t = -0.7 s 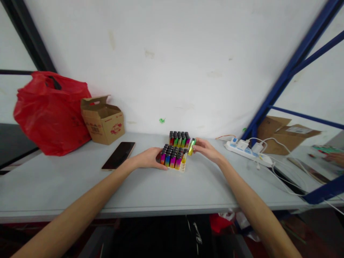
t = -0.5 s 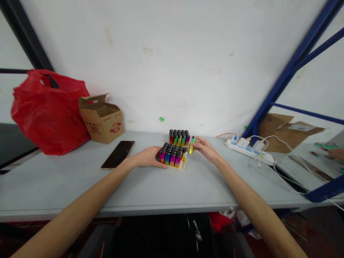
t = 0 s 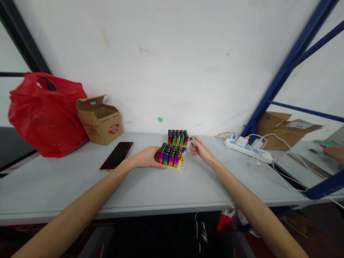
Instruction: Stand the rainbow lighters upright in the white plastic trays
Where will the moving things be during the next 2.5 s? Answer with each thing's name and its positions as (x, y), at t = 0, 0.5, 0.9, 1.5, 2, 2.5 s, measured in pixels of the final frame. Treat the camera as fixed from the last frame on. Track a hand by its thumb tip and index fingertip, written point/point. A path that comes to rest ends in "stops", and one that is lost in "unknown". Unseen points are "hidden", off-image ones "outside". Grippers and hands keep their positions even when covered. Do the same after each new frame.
green-yellow rainbow lighter: (193, 144) (197, 145) (197, 146) (190, 152) (186, 154) (184, 153)
right hand: (190, 141)/(191, 143) (190, 140)/(195, 150) (190, 142)/(196, 151) (183, 153)/(183, 153) (182, 159)/(186, 159) (185, 158)/(194, 163)

